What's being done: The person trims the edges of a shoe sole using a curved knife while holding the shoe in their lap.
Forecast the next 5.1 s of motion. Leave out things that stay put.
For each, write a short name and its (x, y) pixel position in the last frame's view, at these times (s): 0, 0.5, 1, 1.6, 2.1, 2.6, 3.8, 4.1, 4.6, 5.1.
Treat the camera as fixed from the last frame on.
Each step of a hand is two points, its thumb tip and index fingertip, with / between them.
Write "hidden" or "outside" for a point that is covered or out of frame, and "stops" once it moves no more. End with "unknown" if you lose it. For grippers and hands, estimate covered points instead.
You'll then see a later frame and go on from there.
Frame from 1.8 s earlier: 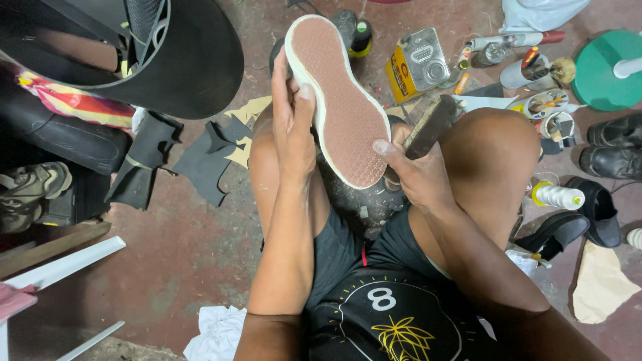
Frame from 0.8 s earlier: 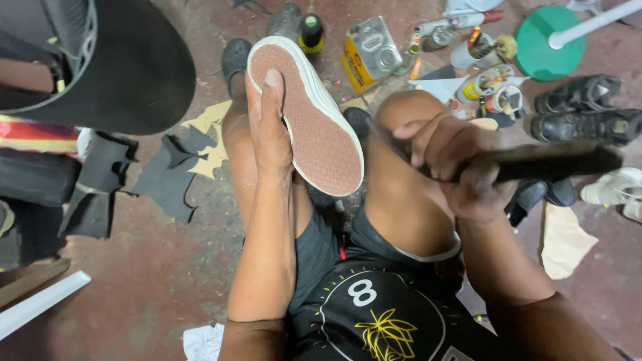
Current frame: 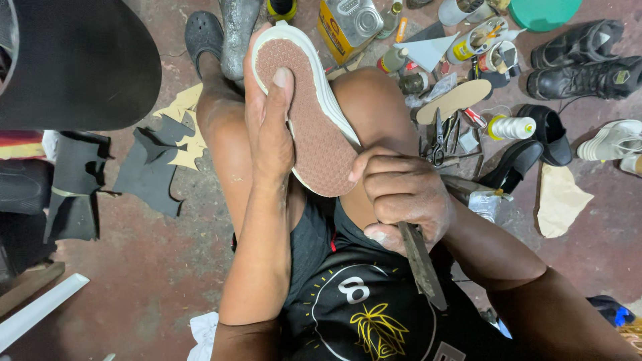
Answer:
white sneaker with brown sole: (306, 110) (306, 105) (309, 108) (312, 109) (318, 112) (321, 110) (319, 114) stops
knife with long dark handle: (409, 236) (395, 235) (395, 232) (395, 227) (407, 227) (410, 221) (454, 190) (446, 187) (441, 182) (443, 178)
left hand: (283, 77)/(268, 37) (283, 79)/(272, 43) (284, 82)/(274, 44) (290, 82)/(288, 54) (299, 84)/(288, 45) (304, 86)/(286, 43) (298, 84)/(284, 41) (295, 81)/(282, 42) (293, 75)/(278, 38) (289, 75)/(276, 41)
right hand: (364, 231)/(398, 217) (352, 234)/(389, 215) (350, 224)/(383, 212) (349, 222)/(387, 207) (363, 217)/(399, 210) (362, 209)/(396, 206) (416, 195)/(429, 196) (400, 193)/(414, 193) (399, 189)/(409, 187) (412, 194)/(411, 183)

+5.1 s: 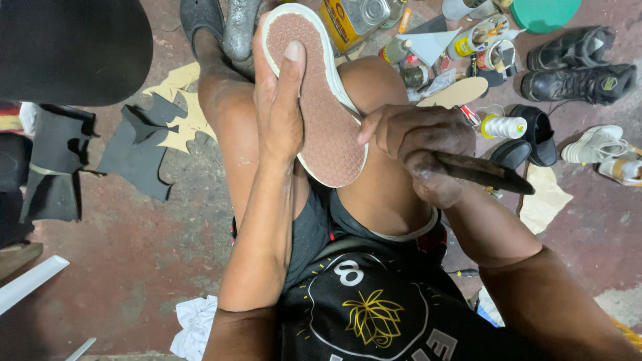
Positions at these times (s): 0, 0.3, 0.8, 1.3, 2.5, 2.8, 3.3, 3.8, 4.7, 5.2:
knife with long dark handle: (446, 162) (446, 162) (442, 154) (443, 139) (452, 167) (435, 181) (427, 161) (433, 147) (426, 156) (427, 163)
right hand: (417, 175)/(412, 168) (412, 171)/(406, 164) (398, 155)/(403, 160) (397, 142)/(404, 155) (415, 166)/(414, 174) (402, 180)/(411, 181) (388, 154)/(399, 170) (383, 143)/(397, 157) (394, 165)/(408, 170) (385, 162)/(395, 165)

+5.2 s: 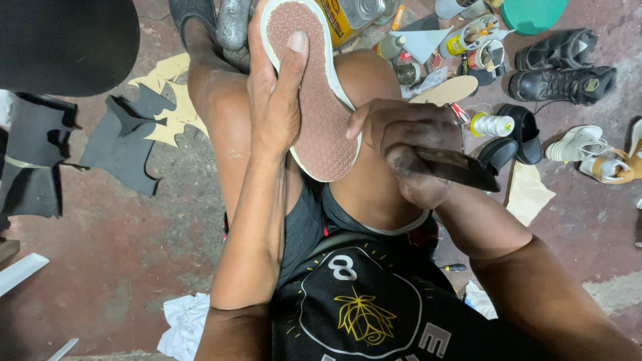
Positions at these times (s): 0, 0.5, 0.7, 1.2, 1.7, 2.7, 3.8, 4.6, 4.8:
white sneaker with brown sole: (313, 88) (310, 88) (310, 89) (314, 88) (308, 88) (306, 80) (301, 81) (287, 78) (267, 80)
knife with long dark handle: (426, 158) (428, 146) (429, 153) (417, 157) (395, 202) (364, 223) (373, 217) (516, 119) (399, 107)
left hand: (296, 41)/(277, 2) (295, 43)/(270, 4) (295, 44)/(272, 6) (300, 44)/(272, 4) (293, 44)/(277, 6) (289, 59)/(271, 19) (280, 58)/(274, 30) (249, 45)/outside (215, 53)/outside
right hand: (386, 157)/(393, 160) (393, 151)/(395, 155) (383, 155)/(395, 163) (379, 153)/(383, 156) (357, 189)/(377, 183) (329, 215)/(360, 190) (335, 202)/(367, 190) (410, 139)/(395, 124) (360, 108)/(344, 97)

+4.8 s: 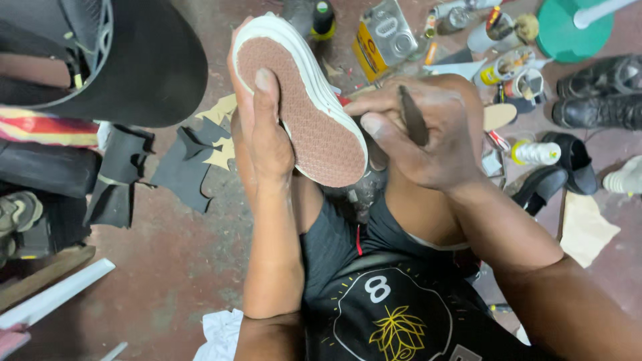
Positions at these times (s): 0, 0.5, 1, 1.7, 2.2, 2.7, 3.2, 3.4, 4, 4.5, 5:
white sneaker with brown sole: (301, 100) (284, 115) (276, 119) (318, 120) (340, 110) (337, 109) (336, 109) (335, 107) (336, 105) (338, 107) (340, 108)
knife with long dark handle: (411, 118) (358, 148) (360, 116) (480, 161) (476, 168) (471, 169) (447, 174) (441, 167) (440, 149) (459, 144) (450, 153)
left hand: (261, 79)/(250, 36) (261, 91)/(231, 52) (240, 101)/(230, 58) (288, 81)/(283, 51) (320, 67)/(315, 39) (319, 71)/(311, 40) (321, 68)/(312, 40) (319, 67)/(308, 37) (323, 66)/(306, 37) (326, 69)/(307, 38) (330, 72)/(306, 40)
right hand: (377, 120)/(364, 112) (327, 132)/(324, 122) (335, 124)/(337, 121) (484, 179)/(442, 172) (481, 177)/(445, 181) (475, 179)/(440, 185) (414, 181)/(418, 178) (406, 170)/(419, 175) (403, 149)/(417, 162) (419, 150)/(427, 162) (400, 150)/(414, 161)

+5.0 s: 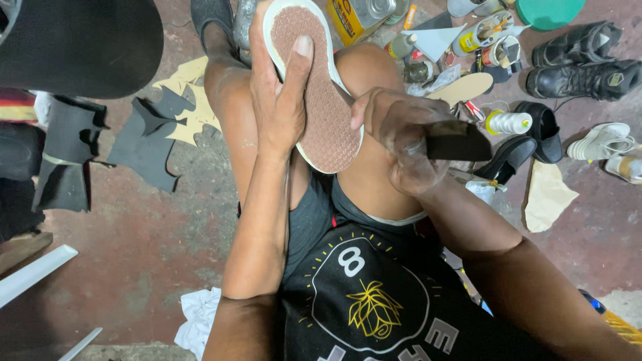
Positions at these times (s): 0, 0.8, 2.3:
white sneaker with brown sole: (316, 85) (307, 89) (242, 99)
knife with long dark handle: (436, 136) (460, 114) (300, 98)
left hand: (303, 43)/(273, 4) (285, 51)/(267, 9) (242, 89)/(192, 38)
right hand: (383, 134)/(397, 145) (400, 123)/(392, 128) (286, 115)/(293, 109)

